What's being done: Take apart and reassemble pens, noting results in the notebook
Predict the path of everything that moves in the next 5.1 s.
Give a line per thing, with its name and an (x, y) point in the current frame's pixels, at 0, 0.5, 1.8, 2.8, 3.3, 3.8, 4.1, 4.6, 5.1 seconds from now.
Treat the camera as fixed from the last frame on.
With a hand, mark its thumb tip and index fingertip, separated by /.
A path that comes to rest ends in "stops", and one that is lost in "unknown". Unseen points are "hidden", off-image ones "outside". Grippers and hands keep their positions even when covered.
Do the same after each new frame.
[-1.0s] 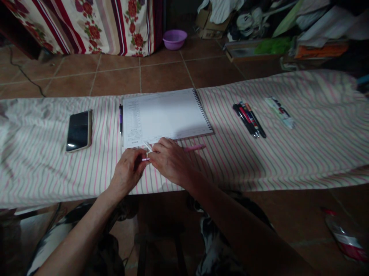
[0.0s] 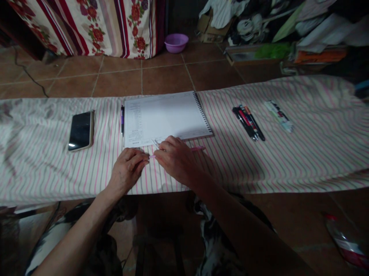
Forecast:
white ink refill: (157, 144) (157, 145) (155, 143) (161, 152) (160, 153) (160, 156) (166, 154) (155, 149) (155, 150)
shiny pink pen grip section: (147, 159) (150, 159) (150, 156) (137, 158) (139, 158) (139, 159) (140, 159) hidden hidden
left hand: (147, 162)/(149, 158) (152, 164)/(152, 156) (153, 160)/(154, 154) (140, 148)/(141, 148) (142, 149)/(144, 149) (144, 150)/(145, 149) (144, 150)/(145, 149) (144, 151)/(145, 150) (147, 151)/(148, 151)
right hand: (157, 156)/(160, 159) (157, 157)/(159, 159) (155, 156)/(152, 154) (168, 148)/(153, 144) (160, 154)/(152, 151) (164, 155)/(151, 154) (165, 149)/(156, 150) (162, 154)/(159, 153) (161, 153)/(158, 153)

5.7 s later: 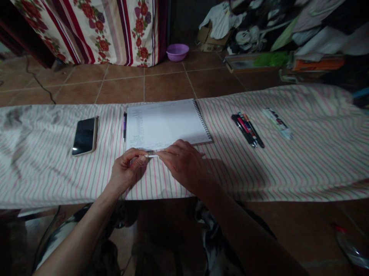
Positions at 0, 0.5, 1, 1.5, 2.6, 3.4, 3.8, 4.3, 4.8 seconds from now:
left hand: (147, 157)/(148, 157) (147, 157)/(148, 157) (147, 157)/(149, 157) (147, 157)/(149, 157) (147, 159)/(150, 158) (149, 160)/(153, 160) (149, 161)/(154, 160) stops

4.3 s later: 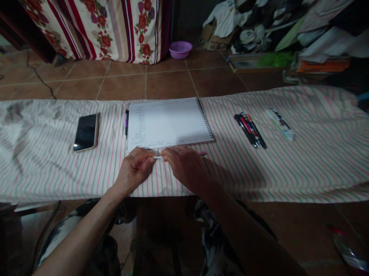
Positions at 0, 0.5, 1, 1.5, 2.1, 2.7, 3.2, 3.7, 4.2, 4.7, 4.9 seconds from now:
shiny pink pen grip section: (138, 165) (140, 164) (140, 164) (140, 165) (140, 161) (142, 161) (144, 159) (144, 159) (144, 159) (146, 159) (149, 159)
right hand: (166, 158)/(164, 160) (161, 157)/(158, 160) (161, 157)/(158, 158) (160, 159)/(159, 158) (162, 156)/(156, 157) (162, 156)/(157, 154) (161, 157)/(157, 155) (162, 158)/(158, 156) (162, 162)/(157, 160) (161, 161)/(161, 164) (160, 160)/(162, 164)

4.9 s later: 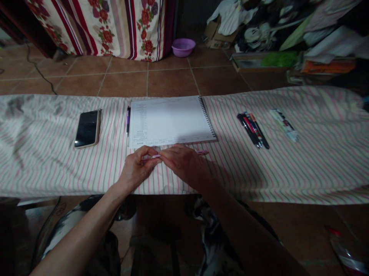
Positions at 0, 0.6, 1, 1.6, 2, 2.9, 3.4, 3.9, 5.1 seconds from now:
shiny pink pen grip section: (151, 157) (141, 161) (142, 160) (148, 159) stops
left hand: (160, 159)/(155, 156) (142, 166)/(141, 156) (142, 162)/(142, 160) (148, 162)/(146, 159) (151, 162)/(149, 160) (151, 162)/(150, 160) (151, 161)/(152, 157) (149, 161)/(155, 155) (148, 159)/(153, 156)
right hand: (163, 158)/(164, 162) (164, 157)/(168, 163) (162, 158)/(165, 164) (162, 158)/(164, 164) (163, 161)/(162, 165) (161, 157)/(153, 154) (161, 154)/(155, 151) (165, 153)/(159, 152) (164, 157)/(163, 160)

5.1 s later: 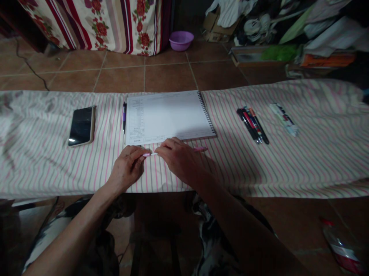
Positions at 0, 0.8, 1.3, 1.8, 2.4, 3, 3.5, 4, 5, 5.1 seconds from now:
white ink refill: (154, 153) (153, 154) (153, 154) (152, 157) (152, 157) (157, 156) (164, 156) stops
pink pen barrel: (199, 149) (199, 149) (199, 149) (199, 149) (199, 149) (199, 149) (192, 146) (185, 143) (184, 149) (185, 149)
left hand: (145, 157)/(150, 154) (145, 157)/(152, 153) (146, 158)/(153, 153) (149, 160)/(153, 153) (149, 161)/(154, 154) (150, 162)/(155, 156) (152, 162)/(156, 156) (155, 162)/(156, 156) (151, 161)/(153, 157) (151, 161)/(152, 158)
right hand: (162, 155)/(161, 157) (157, 155)/(156, 156) (155, 155)/(152, 149) (154, 155)/(152, 153) (153, 156)/(152, 155) (151, 161)/(153, 156) (173, 140)/(171, 135) (183, 145)/(178, 142) (180, 151)/(181, 152) (182, 150)/(182, 151)

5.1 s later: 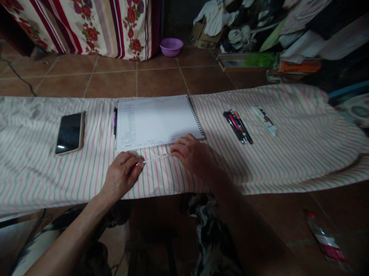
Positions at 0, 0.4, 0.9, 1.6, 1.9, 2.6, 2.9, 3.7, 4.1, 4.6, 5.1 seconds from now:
shiny pink pen grip section: (139, 163) (140, 162) (140, 163) (141, 162) (140, 162) (142, 162) (142, 163) (144, 163) (145, 162) (148, 160) (148, 159)
pink pen barrel: (175, 152) (174, 151) (173, 152) (172, 154) (171, 154) (168, 154) (166, 156) (165, 156) (165, 156) (167, 153) (185, 152)
left hand: (142, 166)/(143, 162) (143, 166)/(144, 162) (143, 165)/(144, 161) (143, 166)/(144, 161) (143, 165)/(144, 161) (144, 165)/(145, 161) (145, 166)/(147, 160) (147, 167)/(148, 160) (148, 166)/(151, 158) stops
right hand: (172, 153)/(173, 154) (172, 151)/(172, 154) (170, 153)/(171, 155) (169, 154)/(170, 156) (169, 154)/(169, 156) (167, 157)/(166, 157) (166, 157)/(165, 159) (163, 157)/(163, 160) (163, 157)/(162, 160) (165, 156)/(163, 156) (184, 150)/(182, 144)

